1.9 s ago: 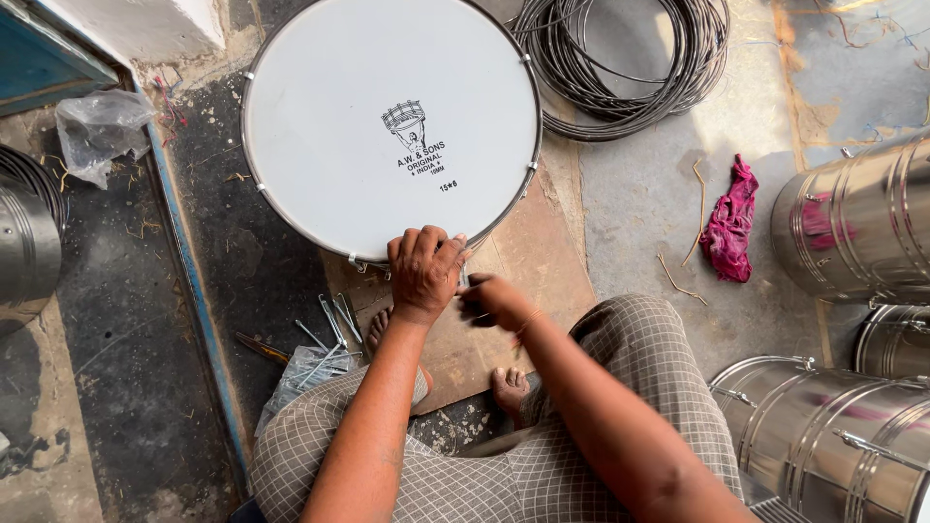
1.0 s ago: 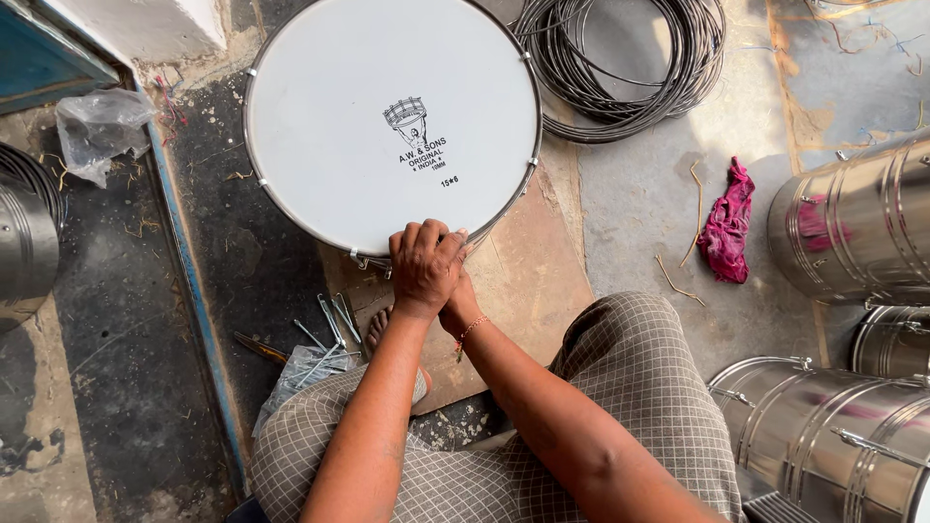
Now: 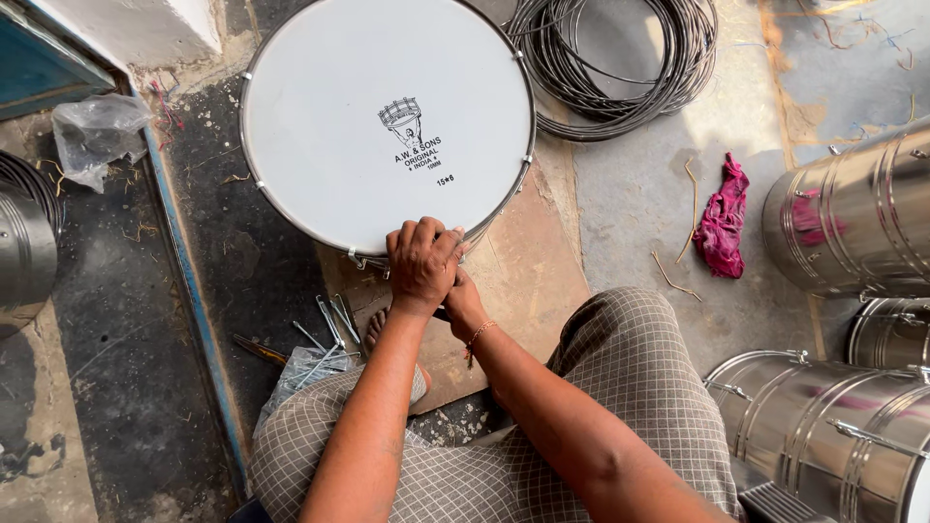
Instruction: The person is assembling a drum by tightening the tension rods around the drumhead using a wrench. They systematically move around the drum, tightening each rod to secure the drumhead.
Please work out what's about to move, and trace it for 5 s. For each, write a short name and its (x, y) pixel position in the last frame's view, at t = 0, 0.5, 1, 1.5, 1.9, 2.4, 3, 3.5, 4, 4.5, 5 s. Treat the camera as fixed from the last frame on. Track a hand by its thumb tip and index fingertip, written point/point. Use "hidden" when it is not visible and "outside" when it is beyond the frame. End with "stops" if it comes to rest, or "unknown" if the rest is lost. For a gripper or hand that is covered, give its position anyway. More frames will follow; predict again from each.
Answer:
steel drum with white drumhead: (387, 123) (381, 128) (376, 121) (370, 127) (371, 124) (371, 124) (380, 125) (390, 137) (382, 153) (380, 143) (366, 152)
small steel wrench: (440, 302) (439, 300) (478, 253) (451, 294) (436, 309) (448, 286) (500, 255) (485, 248) (531, 171) (475, 298) (496, 264)
left hand: (463, 248)/(458, 231) (459, 247)/(451, 235) (459, 243)/(451, 229) (456, 244)/(448, 230) (455, 241)/(448, 227) (455, 241)/(447, 227) (409, 215)/(394, 194) (310, 223)/(299, 231) (410, 270)/(403, 275) (478, 253)/(480, 235) (479, 240)/(465, 237)
right hand: (431, 274)/(430, 268) (425, 276)/(423, 274) (480, 255)/(485, 261) (447, 297)/(449, 295) (430, 277)/(427, 275) (448, 274)/(442, 276) (505, 263)/(510, 268) (482, 246)/(483, 252) (528, 162)/(526, 166) (470, 305)/(474, 301) (489, 271)/(491, 271)

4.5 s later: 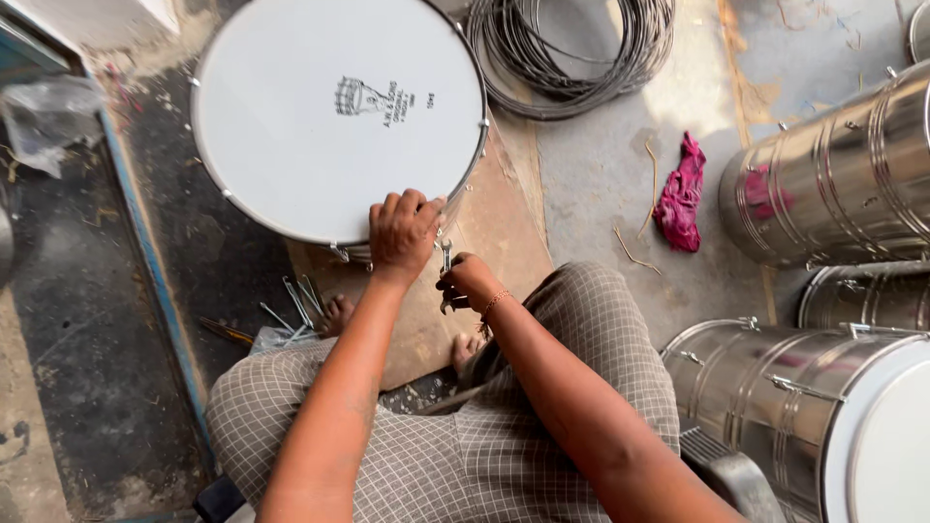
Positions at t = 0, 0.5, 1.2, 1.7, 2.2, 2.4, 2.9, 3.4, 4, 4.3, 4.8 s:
steel drum with white drumhead: (339, 113) (326, 123) (356, 108) (342, 113) (352, 116) (350, 117) (339, 114) (339, 122) (339, 185) (336, 181) (333, 145)
small steel wrench: (446, 272) (464, 236) (431, 262) (461, 236) (415, 281) (413, 267) (454, 235) (410, 279) (477, 231) (421, 302) (397, 280)
left hand: (441, 222)/(441, 204) (442, 209)/(428, 206) (445, 211)/(434, 206) (440, 218)/(428, 212) (423, 224)/(412, 216) (423, 226)/(412, 217) (422, 226)/(412, 218) (422, 224)/(411, 217) (417, 224)/(404, 215) (417, 222)/(399, 211) (418, 224)/(400, 220)
right hand: (441, 278)/(446, 274) (457, 242)/(460, 243) (419, 262)/(421, 260) (468, 239)/(468, 236) (408, 281)/(414, 281) (399, 265)/(401, 258) (457, 238)/(467, 241) (398, 274)/(396, 269) (476, 238)/(481, 237) (416, 305)/(421, 301) (391, 278)/(393, 271)

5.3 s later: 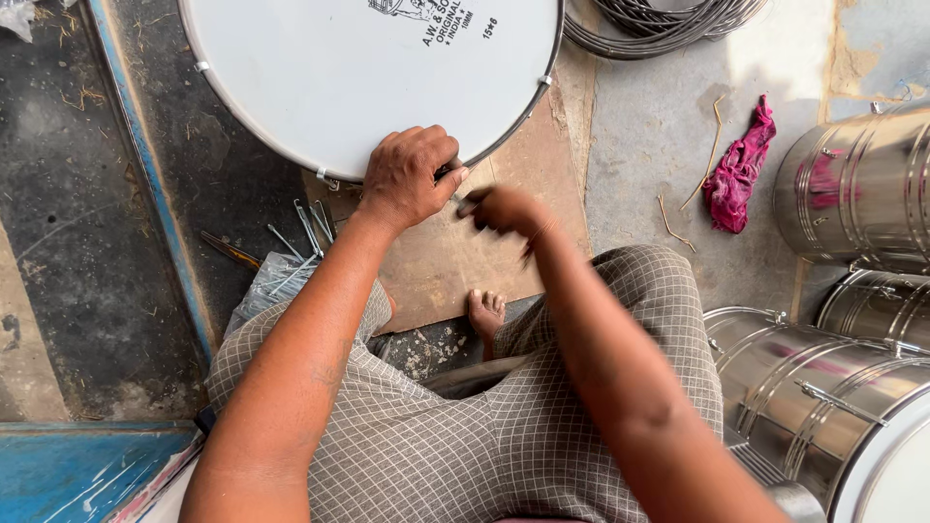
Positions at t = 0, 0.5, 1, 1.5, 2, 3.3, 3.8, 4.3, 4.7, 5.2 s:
steel drum with white drumhead: (372, 58) (369, 50) (370, 39) (364, 28) (367, 34) (365, 23) (357, 11) (376, 24) (401, 17) (395, 1)
small steel wrench: (471, 203) (451, 234) (472, 205) (458, 230) (465, 204) (449, 216) (499, 189) (537, 130) (564, 69) (557, 164)
left hand: (463, 172)/(445, 165) (466, 172)/(446, 164) (466, 172)/(449, 164) (464, 169)/(447, 161) (462, 170)/(446, 163) (461, 167)/(445, 159) (467, 165)/(436, 111) (288, 111)/(203, 97) (317, 139)/(308, 148) (508, 130)/(484, 130)
right hand: (466, 207)/(460, 212) (446, 247)/(446, 244) (465, 211)/(462, 211) (453, 235)/(458, 233) (464, 212)/(462, 213) (444, 218)/(442, 215) (508, 190)/(513, 193) (529, 133)/(531, 140) (541, 76)/(544, 87) (559, 172)/(553, 177)

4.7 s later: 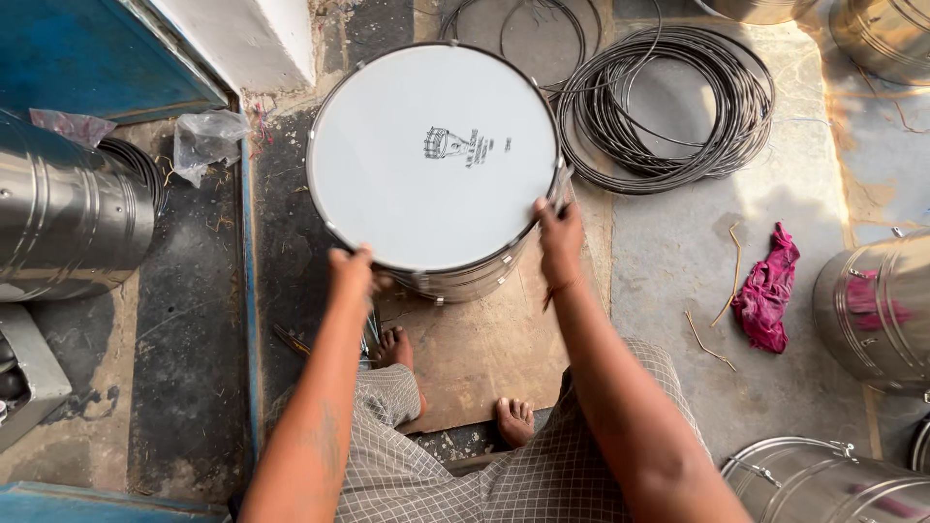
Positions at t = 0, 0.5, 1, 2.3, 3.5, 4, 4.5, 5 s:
steel drum with white drumhead: (433, 163) (421, 154) (447, 155) (457, 147) (460, 148) (453, 146) (456, 147) (449, 151)
small steel wrench: (557, 192) (558, 263) (509, 297) (529, 274) (517, 289) (549, 275) (512, 289) (553, 262)
left hand: (369, 245)/(362, 252) (503, 233)/(484, 234) (530, 241)/(518, 232) (532, 249)/(521, 239) (537, 231)/(523, 228) (533, 233)/(519, 227) (534, 234)/(522, 227) (531, 231)/(518, 205)
right hand: (538, 197)/(543, 205) (560, 270)/(556, 274) (509, 294)/(505, 297) (536, 277)/(539, 282) (518, 283)/(514, 288) (551, 280)/(555, 288) (511, 283)/(507, 288) (561, 262)/(566, 267)

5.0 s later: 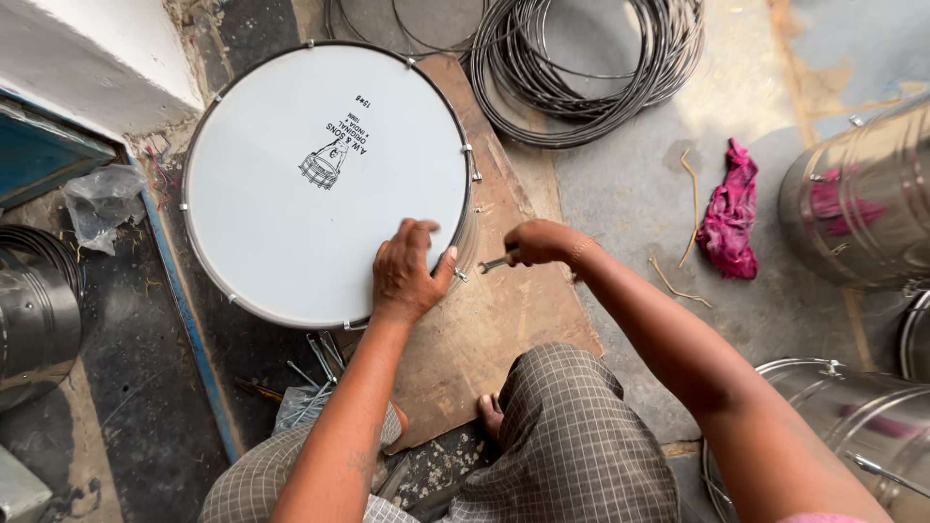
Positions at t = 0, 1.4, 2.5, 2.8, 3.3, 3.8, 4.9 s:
steel drum with white drumhead: (328, 186) (297, 209) (337, 185) (338, 188) (336, 184) (331, 185) (325, 188)
small steel wrench: (501, 261) (521, 217) (504, 225) (495, 292) (495, 245) (495, 293) (469, 306)
left hand: (450, 251)/(427, 226) (399, 328)/(397, 328) (478, 221)/(464, 223) stops
right hand: (509, 261)/(517, 263) (516, 228)/(513, 233) (509, 231)/(515, 233) (494, 291)/(497, 293) (501, 241)/(501, 243) (495, 284)/(498, 285) (467, 290)/(466, 292)

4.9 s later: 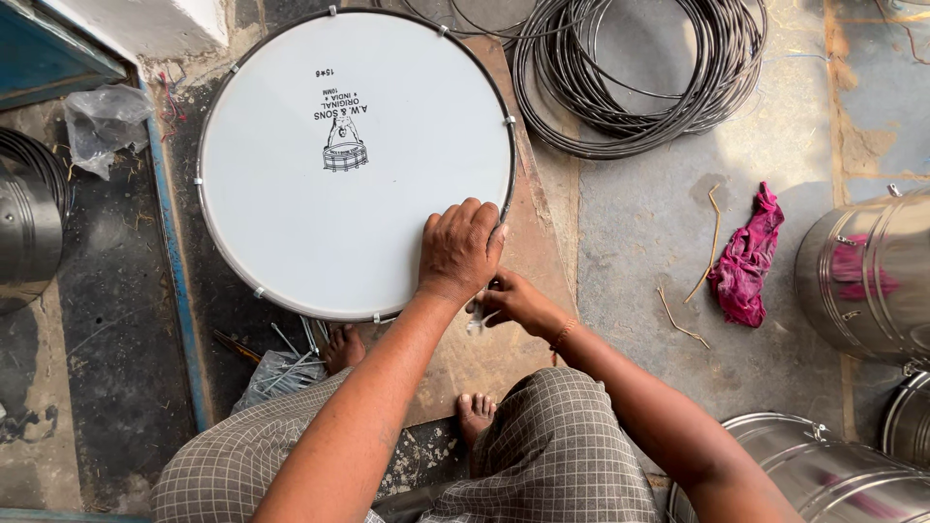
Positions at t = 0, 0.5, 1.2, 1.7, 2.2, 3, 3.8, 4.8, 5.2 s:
steel drum with white drumhead: (356, 166) (355, 169) (345, 169) (390, 152) (427, 139) (408, 155) (383, 182) (404, 164) (410, 163)
small steel wrench: (478, 307) (519, 234) (492, 292) (561, 238) (563, 289) (574, 277) hidden (557, 289) (558, 287)
left hand: (502, 229)/(489, 221) (500, 230)/(490, 222) (490, 230)/(480, 220) (518, 225)/(505, 199) (528, 237)/(529, 207) (525, 221)/(527, 192) (520, 237)/(506, 220) (530, 225)/(521, 202) (534, 224)/(526, 200)
right hand: (480, 291)/(477, 291) (517, 235)/(531, 237) (486, 287)/(482, 288) (558, 242)/(570, 246) (568, 292)/(568, 298) (570, 287)/(566, 286) (500, 301)/(495, 298) (552, 292)/(551, 290) (551, 288)/(550, 286)

